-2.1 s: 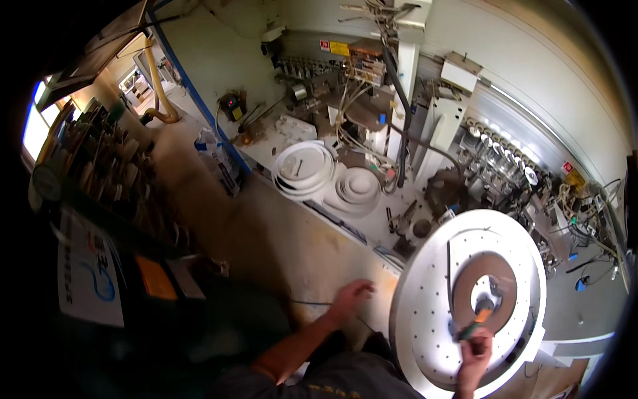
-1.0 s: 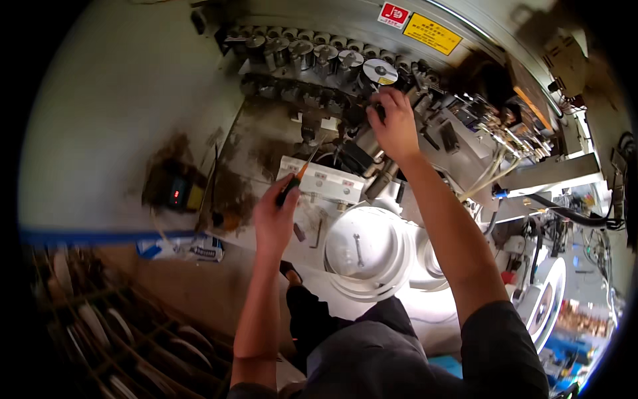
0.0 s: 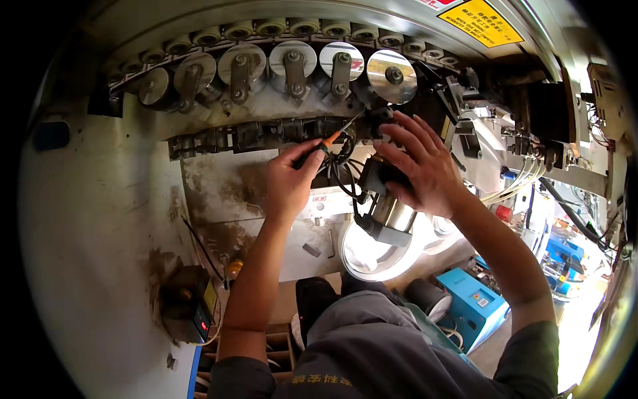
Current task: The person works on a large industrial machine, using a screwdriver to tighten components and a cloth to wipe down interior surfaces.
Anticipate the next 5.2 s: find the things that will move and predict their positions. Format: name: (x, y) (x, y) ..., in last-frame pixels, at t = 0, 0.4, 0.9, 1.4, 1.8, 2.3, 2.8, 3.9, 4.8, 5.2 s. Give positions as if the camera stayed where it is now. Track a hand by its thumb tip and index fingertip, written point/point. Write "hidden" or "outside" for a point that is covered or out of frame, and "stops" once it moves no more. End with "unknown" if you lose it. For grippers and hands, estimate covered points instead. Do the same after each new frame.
screwdriver with orange and dark handle: (331, 140) (331, 137) (320, 143) (436, 271) (422, 305) (430, 300) (377, 300) (385, 310) (388, 311) (394, 311)
left hand: (320, 150)/(319, 139) (320, 148)/(319, 136) (307, 167)/(312, 147) (354, 135)/(339, 134) (348, 90)/(335, 94) (285, 194)/(287, 215) (355, 79)/(360, 32) (315, 62)/(319, 36) (334, 62)/(331, 43) (333, 70)/(330, 50)
right hand: (392, 181)/(378, 142) (394, 180)/(378, 140) (387, 177)/(383, 138) (441, 260)/(426, 273) (422, 298)/(410, 306) (425, 296)/(418, 303) (377, 313)/(376, 308) (382, 308)/(379, 310) (383, 309)/(380, 313) (390, 308)/(387, 311)

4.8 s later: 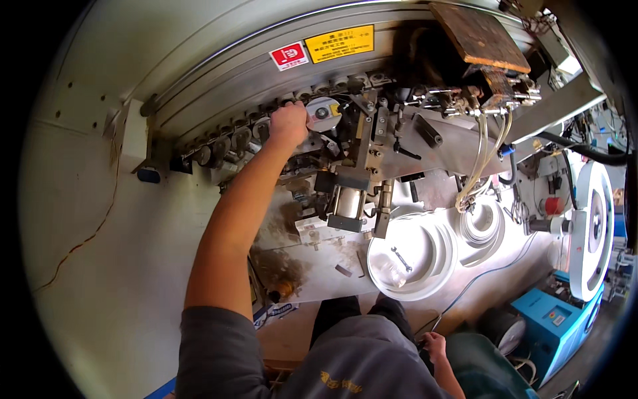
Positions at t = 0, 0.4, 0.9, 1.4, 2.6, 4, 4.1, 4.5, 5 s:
screwdriver with orange and dark handle: (430, 334) (434, 333) (431, 336) (373, 370) hidden (382, 365) stops
left hand: (302, 120)/(296, 108) (306, 124)/(301, 112) (300, 120)/(294, 112) (267, 106)/(258, 89) (243, 87)/(243, 90) (296, 121)/(297, 108) (297, 124)/(298, 110) (296, 124)/(293, 106) (298, 127)/(296, 105)
right hand: (425, 332)/(422, 335) (429, 329)/(426, 332) (426, 332)/(424, 338) (377, 358)/(374, 360) (351, 364)/(348, 369) (377, 360)/(373, 362) (376, 360)/(372, 362) (374, 362)/(371, 364) (381, 360)/(376, 362)

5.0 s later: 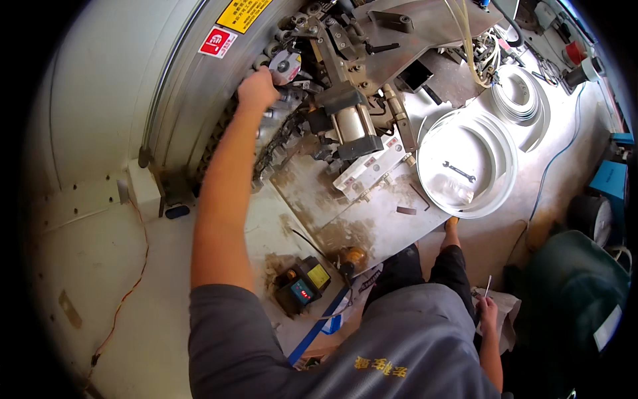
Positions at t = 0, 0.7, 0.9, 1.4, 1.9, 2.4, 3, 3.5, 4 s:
screwdriver with orange and dark handle: (484, 298) (530, 197) (533, 178) (539, 159) (429, 76) (396, 49) (397, 49) (395, 50) (382, 40)
large loose coil of white edge banding: (467, 164) (467, 164) (461, 164) (476, 140) (471, 145) stops
left hand: (281, 94)/(267, 77) (454, 214)/(447, 200) (467, 215)/(439, 201) (507, 181)/(489, 169) (452, 136)/(437, 122) (410, 83)/(401, 79) (353, 33)/(351, 27) (352, 35)/(355, 34) (365, 45)/(367, 44)
right hand: (482, 295)/(478, 299) (529, 204)/(529, 195) (530, 180)/(528, 181) (538, 158)/(534, 154) (437, 85)/(430, 83) (402, 53)/(394, 49) (402, 51)/(396, 48) (401, 52)/(395, 52) (385, 41)/(384, 49)

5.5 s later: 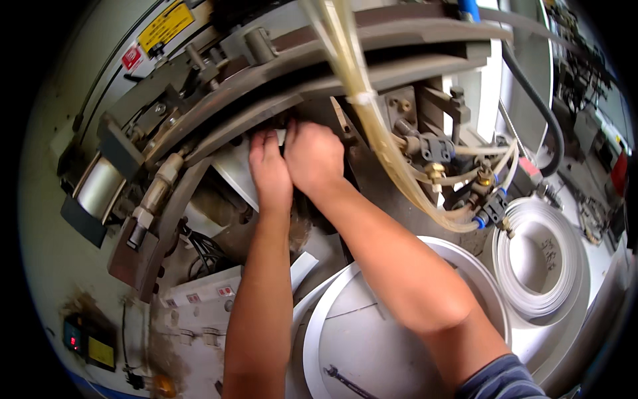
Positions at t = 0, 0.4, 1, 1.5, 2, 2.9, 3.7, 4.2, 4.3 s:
screwdriver with orange and dark handle: hidden (294, 140) (296, 125) (308, 139) (317, 143) (313, 119) (315, 135) (314, 115) (320, 126)
left hand: (271, 129)/(278, 126) (256, 130)/(262, 122) (261, 131)/(267, 126) (260, 130)/(265, 123) (262, 128)/(268, 120) (266, 124)/(274, 116) (266, 123)/(274, 116) stops
right hand: (292, 121)/(298, 138) (292, 135)/(291, 142) (294, 123)/(296, 129) (311, 142)/(314, 146) (319, 146)/(322, 159) (312, 118)/(319, 133) (313, 136)/(323, 151) (313, 117)/(326, 134) (318, 126)/(330, 147)

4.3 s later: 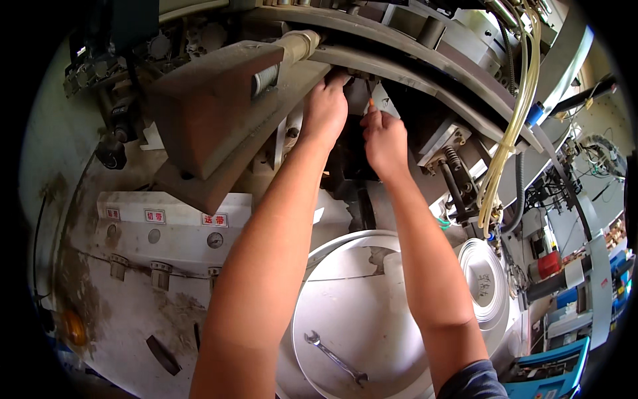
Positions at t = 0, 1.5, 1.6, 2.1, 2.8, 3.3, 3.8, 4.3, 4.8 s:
screwdriver with orange and dark handle: (371, 104) hidden hidden (353, 98) (356, 101) hidden hidden hidden hidden
right hand: (372, 103)/(364, 125) (352, 80)/(336, 102) (357, 75)/(344, 98) (361, 83)/(348, 108) (354, 101)/(340, 123) (359, 81)/(344, 98) (365, 82)/(350, 97) (369, 82)/(355, 100) (370, 80)/(358, 100)

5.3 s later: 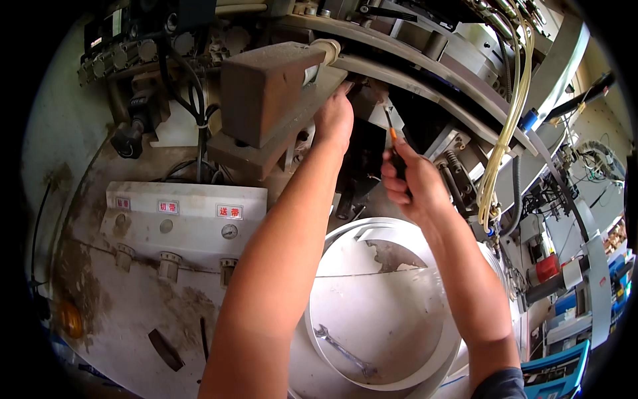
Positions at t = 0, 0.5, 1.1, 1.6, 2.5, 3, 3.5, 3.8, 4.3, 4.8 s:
screwdriver with orange and dark handle: (393, 134) (433, 208) (462, 290) (506, 304) hidden hidden hidden hidden hidden hidden
crumpled off-white cloth-like wad: (380, 94) (416, 148) (415, 234) (462, 242) hidden hidden hidden hidden hidden hidden
brown rectangular lid: hidden hidden hidden hidden outside (189, 366) (46, 282) stops
left hand: (340, 79)/(343, 75) (387, 115)/(383, 116) (410, 247)/(413, 210) (485, 278)/(460, 222) unknown
right hand: (399, 137)/(391, 155) (432, 224)/(428, 222) (459, 309)/(473, 273) (518, 315)/(494, 308) unknown

